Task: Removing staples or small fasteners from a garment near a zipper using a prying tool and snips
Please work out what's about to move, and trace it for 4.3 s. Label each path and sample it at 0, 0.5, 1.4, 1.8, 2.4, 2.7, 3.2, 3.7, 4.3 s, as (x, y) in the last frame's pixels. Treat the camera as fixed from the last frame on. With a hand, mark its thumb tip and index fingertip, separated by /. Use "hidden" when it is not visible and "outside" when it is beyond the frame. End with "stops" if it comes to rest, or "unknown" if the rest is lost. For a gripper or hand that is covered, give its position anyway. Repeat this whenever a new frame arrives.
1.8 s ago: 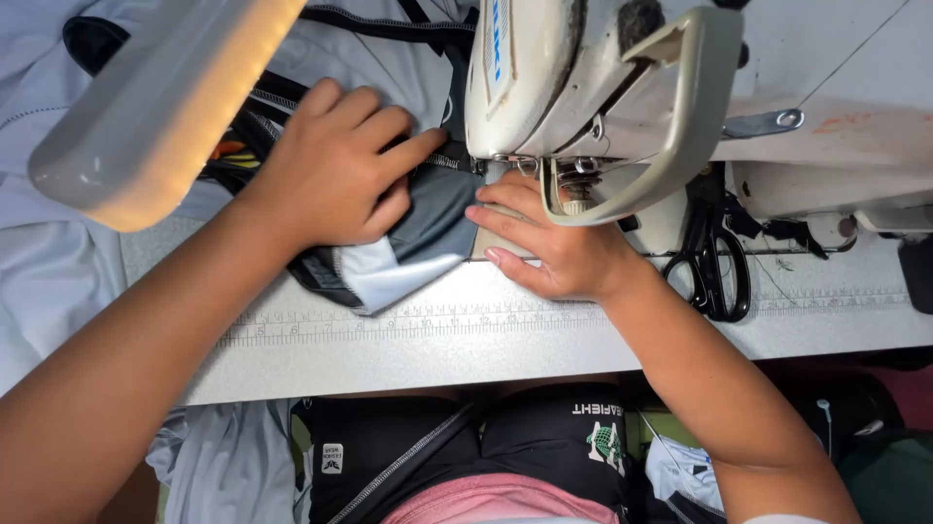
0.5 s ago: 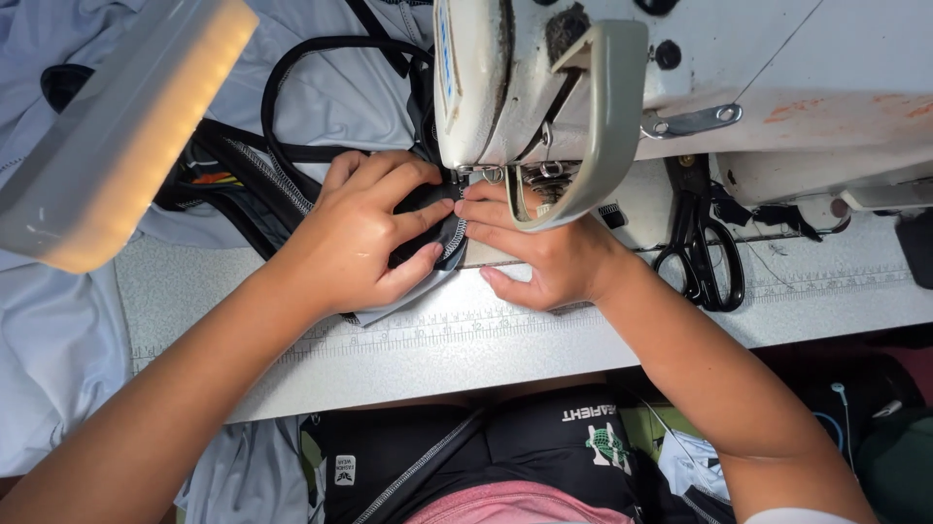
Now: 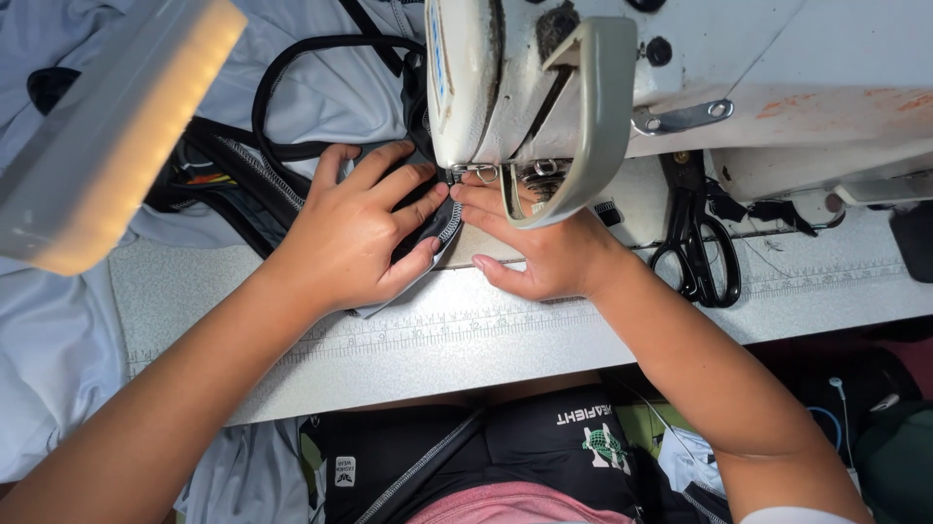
light grey garment with black trim: (241, 167) (208, 199) (120, 257) (105, 224) (140, 421) (130, 415) (136, 395) (122, 460) (129, 511)
left hand: (438, 241)/(441, 187) (481, 382)/(439, 374) (397, 328)/(440, 316) (300, 172)/(349, 128) outside outside outside outside outside
right hand: (476, 255)/(459, 210) (511, 267)/(478, 281) (479, 462)/(481, 462) outside (386, 410)/(384, 407) (406, 418)/(399, 409) (462, 392)/(466, 385) outside (409, 348)/(420, 342)

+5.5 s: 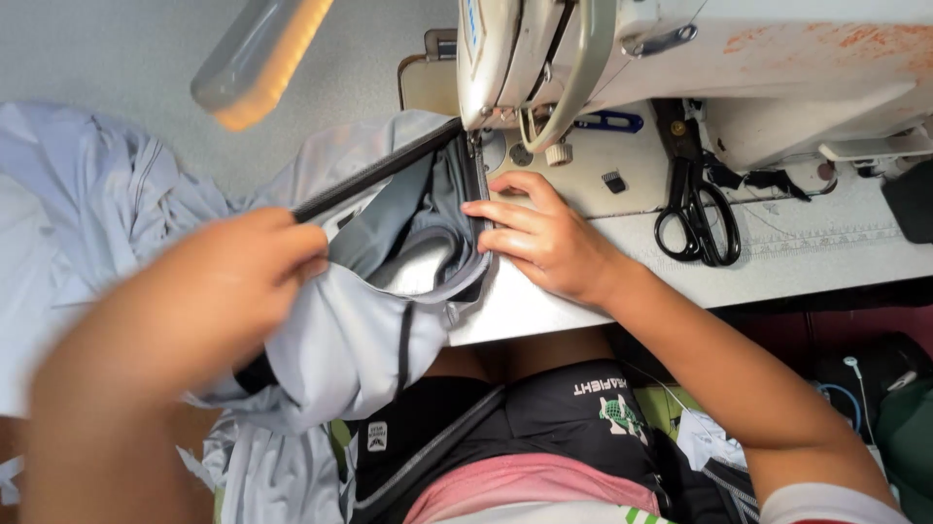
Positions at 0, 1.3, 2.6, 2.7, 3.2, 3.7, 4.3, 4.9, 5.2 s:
light grey garment with black trim: (284, 196) (322, 230) (276, 200) (274, 198) (277, 171) (263, 179) (259, 191) (269, 166) (272, 186)
left hand: (297, 273)/(293, 309) (410, 120)/(406, 130) (431, 172)/(422, 194) (449, 189)/(425, 203) (437, 164)/(424, 178) (441, 309)/(387, 306) (470, 221)/(456, 218) (457, 163)/(447, 166) (458, 243)/(447, 257)
right hand: (487, 242)/(484, 241) (482, 176)/(471, 170) (487, 218)/(476, 212) (490, 217)/(473, 213) (493, 200)/(471, 180) (474, 188)/(450, 177) (487, 201)/(479, 205) (485, 182)/(474, 169) (486, 175)/(462, 163)

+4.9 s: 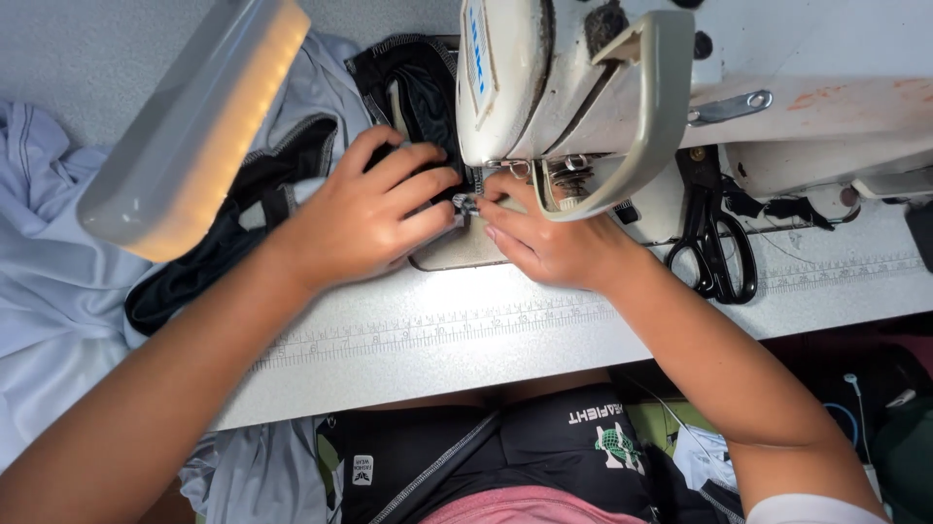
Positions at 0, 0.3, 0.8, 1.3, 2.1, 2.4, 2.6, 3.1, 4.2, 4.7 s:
light grey garment with black trim: (233, 218) (237, 245) (232, 248) (236, 229) (238, 233) (289, 284) (255, 236) (207, 258) (172, 286) (196, 276)
left hand: (458, 212)/(445, 212) (459, 310)/(445, 323) (445, 228)/(439, 226) (440, 231)/(434, 222) (473, 256)/(461, 255) (339, 122)/(383, 81) (378, 60)/(396, 18) (279, 178)/(241, 116) (464, 306)/(423, 319) (454, 275)/(458, 234)
right hand: (489, 226)/(476, 208) (489, 217)/(462, 203) (481, 240)/(473, 238) (481, 243)/(472, 231) (476, 254)/(478, 241) (480, 258)/(475, 253) (476, 251)/(477, 232) (496, 233)/(476, 218) (489, 280)/(477, 270) (492, 295)/(474, 275)

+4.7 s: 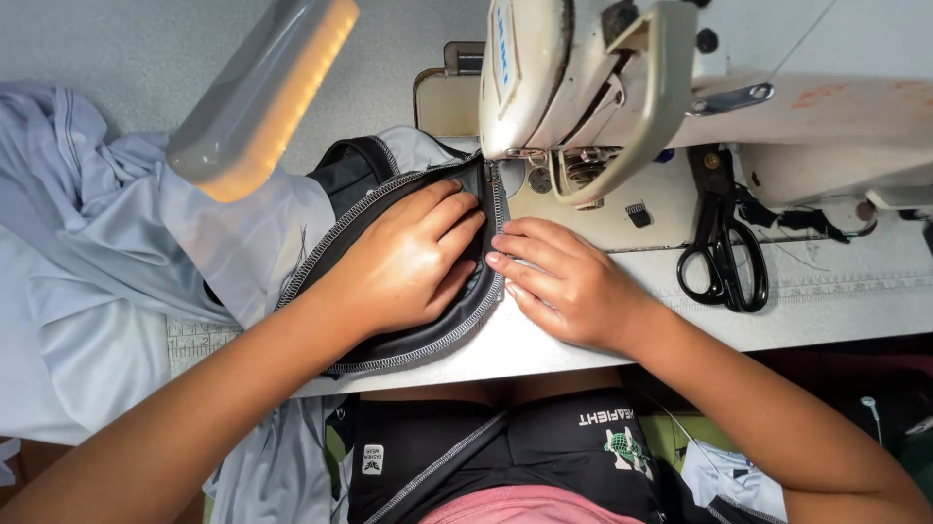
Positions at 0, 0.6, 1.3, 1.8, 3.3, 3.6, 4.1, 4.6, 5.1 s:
light grey garment with black trim: (233, 247) (242, 232) (224, 226) (264, 258) (253, 226) (254, 211) (253, 225) (270, 222) (278, 215)
left hand: (471, 263)/(477, 223) (430, 313)/(367, 263) (184, 373)/(231, 325) (207, 224)/(190, 283) (410, 336)/(404, 318) (330, 317)/(341, 302) (500, 346)/(482, 343) (465, 218)/(468, 199) (498, 268)/(483, 246)
right hand: (506, 282)/(490, 263) (498, 224)/(486, 193) (531, 229)/(472, 204) (489, 231)/(471, 196) (517, 212)/(476, 204) (498, 219)/(472, 193) (509, 243)/(497, 235) (503, 241)/(492, 241) (510, 221)/(491, 212)

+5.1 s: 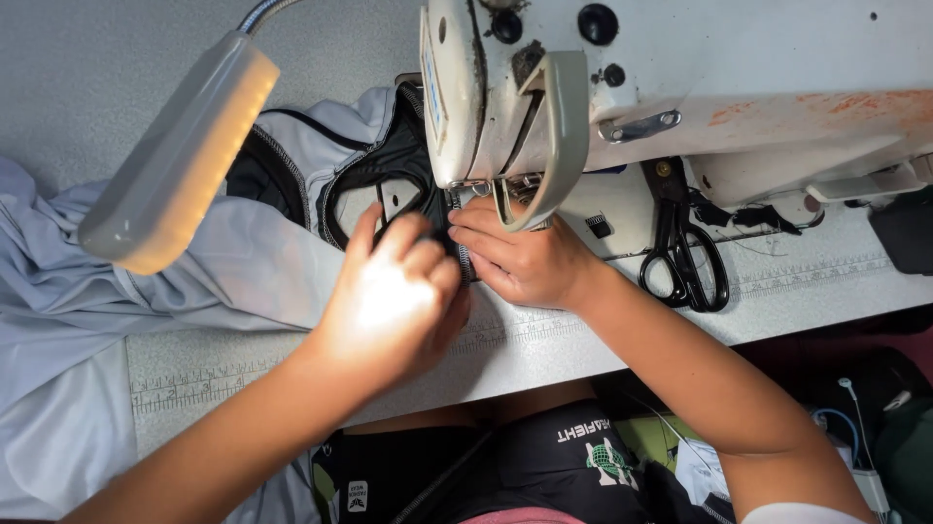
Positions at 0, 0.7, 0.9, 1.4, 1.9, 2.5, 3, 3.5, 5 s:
light grey garment with black trim: (233, 262) (219, 262) (224, 267) (222, 259) (221, 257) (221, 255) (218, 258) (233, 241) (180, 256)
left hand: (463, 292)/(446, 272) (416, 309)/(372, 341) (444, 292)/(410, 309) (449, 262)/(428, 206) (439, 289)/(436, 271) (445, 264)/(429, 268) (434, 269)/(426, 280) (430, 306)/(449, 270) (433, 215)/(434, 163)
right hand: (469, 246)/(451, 239) (460, 252)/(441, 249) (464, 272)/(453, 265) (469, 261)/(456, 263) (479, 242)/(437, 248) (460, 248)/(446, 235) (455, 299)/(465, 291) (455, 281)/(459, 267) unknown

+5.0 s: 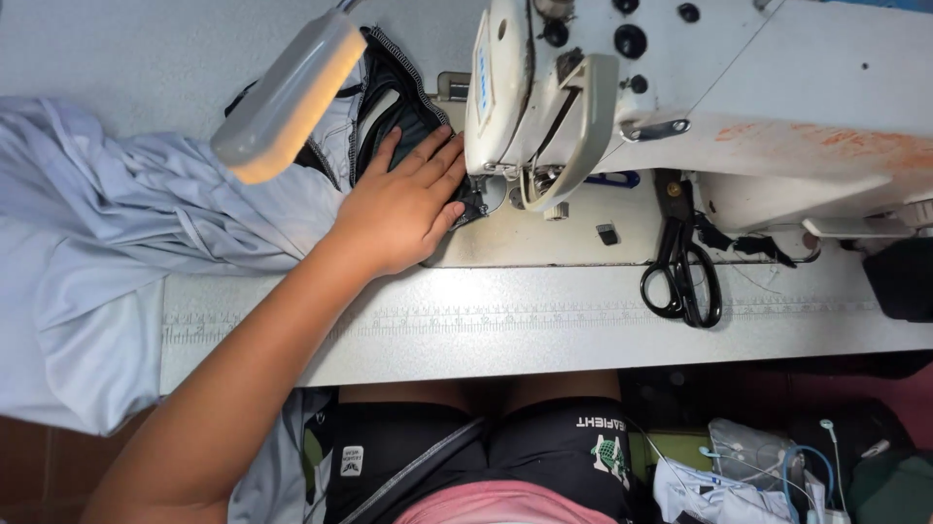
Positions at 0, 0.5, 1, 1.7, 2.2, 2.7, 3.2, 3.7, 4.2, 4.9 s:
light grey garment with black trim: (233, 211) (216, 254) (189, 282) (206, 325) (196, 318) (207, 320) (211, 318) (194, 324) (142, 473) (268, 338)
blue thread snips: (608, 179) (608, 179) (608, 179) (608, 179) (600, 201) (544, 347) (478, 313) (615, 281) stops
left hand: (462, 206)/(468, 160) (437, 289)/(438, 228) (425, 354)/(414, 343) (450, 365)/(423, 368) (416, 318)/(415, 331) (441, 340)/(449, 340) (454, 337)/(475, 303) (312, 337)/(302, 325) (92, 193)/(63, 193) (482, 336)/(468, 299)

